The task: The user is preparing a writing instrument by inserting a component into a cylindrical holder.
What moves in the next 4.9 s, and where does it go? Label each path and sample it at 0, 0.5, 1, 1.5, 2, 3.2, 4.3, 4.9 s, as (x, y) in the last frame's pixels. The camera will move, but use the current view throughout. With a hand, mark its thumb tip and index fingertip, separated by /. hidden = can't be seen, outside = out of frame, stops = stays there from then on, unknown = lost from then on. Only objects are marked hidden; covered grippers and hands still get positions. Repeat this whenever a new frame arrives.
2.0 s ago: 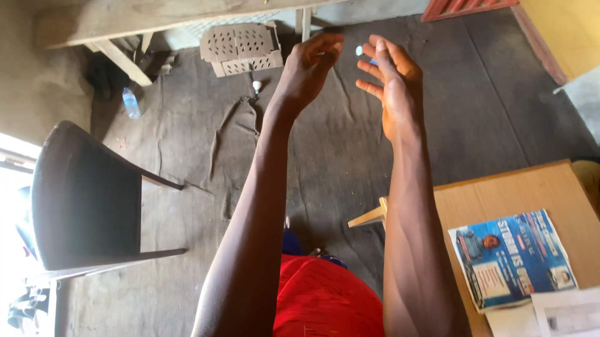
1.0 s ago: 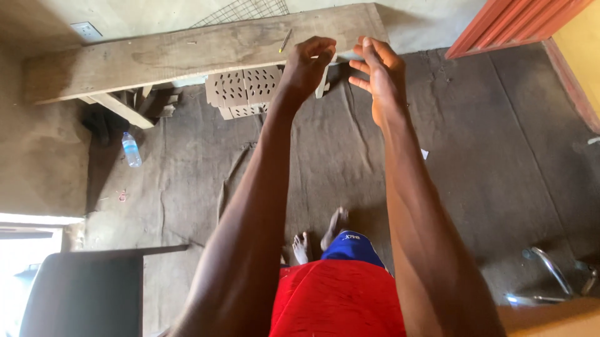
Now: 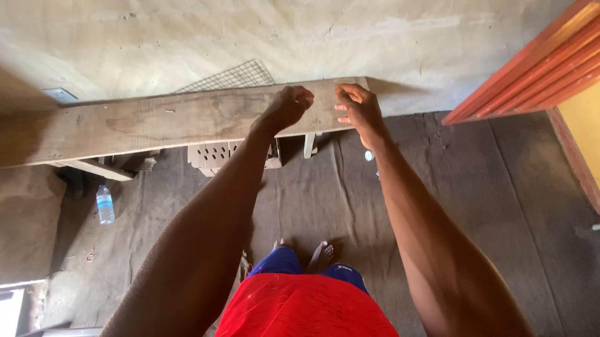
left hand: (309, 99)/(312, 99) (307, 82)/(309, 83) (283, 62)/(287, 64) (270, 74)/(274, 74) (265, 87)/(268, 87) (215, 110)/(216, 113) (248, 124)/(244, 122) (257, 138)/(254, 135)
right hand: (338, 90)/(338, 87) (323, 63)/(323, 65) (310, 35)/(312, 40) (303, 55)/(304, 58) (296, 65)/(297, 69) (251, 88)/(251, 90) (274, 103)/(277, 97) (278, 118)/(277, 110)

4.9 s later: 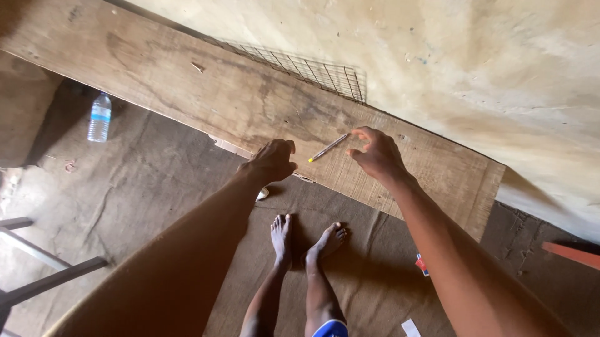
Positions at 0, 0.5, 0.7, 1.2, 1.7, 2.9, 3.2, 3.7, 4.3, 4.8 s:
clear pen with yellow end: (329, 148) (333, 156) (332, 157) (330, 162) (338, 153) (363, 65) (250, 48) outside outside outside
left hand: (295, 167)/(293, 154) (307, 171)/(305, 165) (309, 171)/(309, 166) (314, 171)/(319, 162) (314, 160)/(317, 157) (296, 55)/(304, 55) (201, 43)/(206, 42) outside outside outside
right hand: (346, 152)/(353, 133) (345, 157)/(344, 143) (342, 157)/(341, 143) (344, 153)/(342, 155) (356, 146)/(356, 152) (411, 75)/(413, 69) (314, 49)/(318, 38) outside outside outside

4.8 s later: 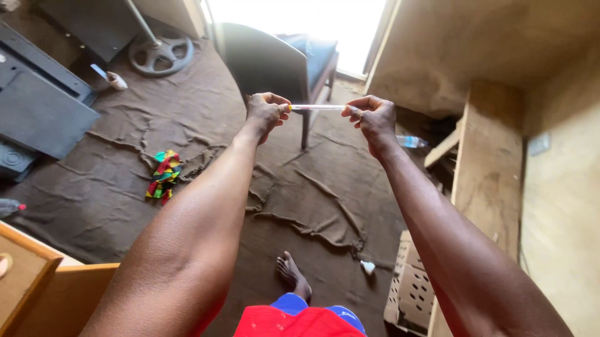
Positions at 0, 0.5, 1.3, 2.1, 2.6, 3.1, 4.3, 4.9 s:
clear pen with yellow end: (317, 107) (247, 57) (79, 39) (22, 22) outside outside outside outside
left hand: (287, 105)/(288, 104) (220, 60)/(221, 59) (56, 60)/(59, 60) (2, 41)/(4, 39) outside outside outside outside
right hand: (348, 106)/(348, 105) (274, 51)/(273, 50) (99, 17)/(96, 16) (42, 3)/(40, 3) outside outside outside outside

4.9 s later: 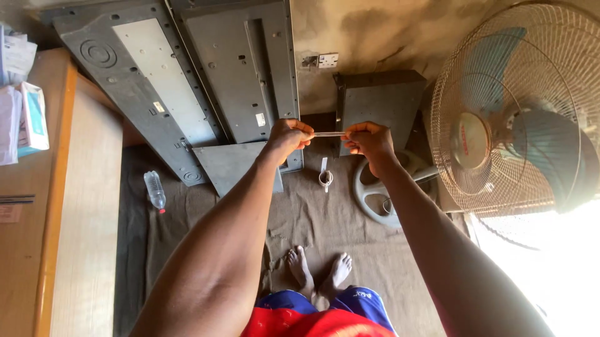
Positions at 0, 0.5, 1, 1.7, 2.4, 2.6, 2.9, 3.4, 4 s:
clear pen with yellow end: (328, 134) (332, 107) (336, 93) (335, 101) (333, 109) (333, 111) (330, 114) (325, 114) (320, 125)
white mug holder: (325, 179) (325, 179) (325, 179) (325, 179) (325, 179) (325, 179) (325, 179) (325, 179) (322, 128)
clear plastic ruler: (324, 165) (324, 165) (324, 165) (324, 165) (324, 165) (324, 165) (324, 165) (324, 165) (311, 112)
left hand: (312, 135)/(311, 132) (316, 109)/(317, 106) (325, 97)/(327, 94) (326, 105)/(326, 105) (322, 114)/(324, 113) (324, 115)/(324, 115) (323, 118)/(323, 116) (318, 120)/(320, 119) (316, 128)/(315, 122)
right hand: (349, 133)/(348, 131) (352, 104)/(351, 104) (349, 88)/(348, 89) (343, 99)/(342, 97) (340, 108)/(342, 106) (340, 108)/(343, 106) (339, 108)/(339, 106) (326, 115)/(328, 109) (319, 126)/(320, 111)

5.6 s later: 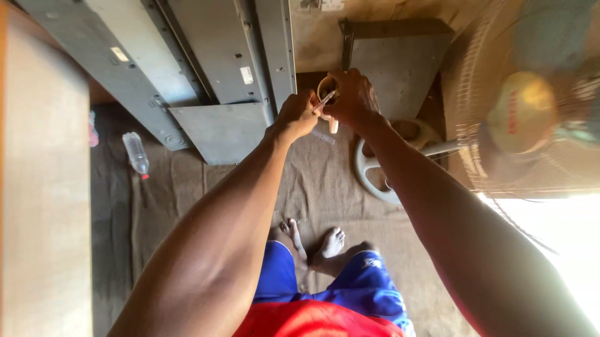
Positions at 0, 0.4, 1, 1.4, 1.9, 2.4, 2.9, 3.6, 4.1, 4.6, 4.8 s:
clear pen with yellow end: (323, 101) (314, 111) (268, 59) (220, 5) outside outside outside outside outside outside outside
white mug holder: (329, 97) (323, 167) (253, 174) (129, 21) outside outside outside outside outside outside outside
left hand: (319, 107)/(315, 107) (315, 114)/(310, 113) (304, 125)/(292, 68) (267, 74)/(242, 14) outside outside outside outside outside outside outside
right hand: (322, 112)/(329, 76) (325, 126)/(331, 77) (297, 112)/outside (237, 56)/outside outside outside outside outside outside outside outside

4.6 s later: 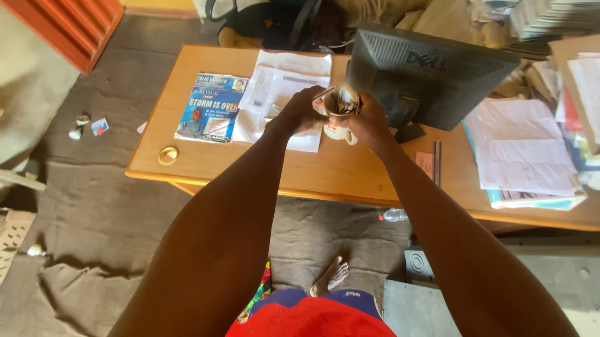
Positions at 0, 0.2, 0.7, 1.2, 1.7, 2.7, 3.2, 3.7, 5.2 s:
clear pen with yellow end: (323, 95) (319, 95) (320, 117) (323, 130) (327, 133) (336, 90) (327, 92) (340, 78) (339, 94)
white mug holder: (340, 110) (334, 111) (329, 126) (328, 137) (332, 140) (322, 132) stops
left hand: (331, 125)/(328, 95) (324, 123)/(325, 98) (315, 121)/(322, 119) (318, 134)/(324, 132) (323, 137)/(327, 133) unknown
right hand: (336, 122)/(347, 99) (330, 122)/(341, 98) (323, 138)/(337, 118) (324, 151)/(343, 129) (329, 154)/(345, 134) (334, 91)/(328, 90) (319, 93)/(318, 93) (326, 95)/(327, 100) (334, 98)/(334, 94)

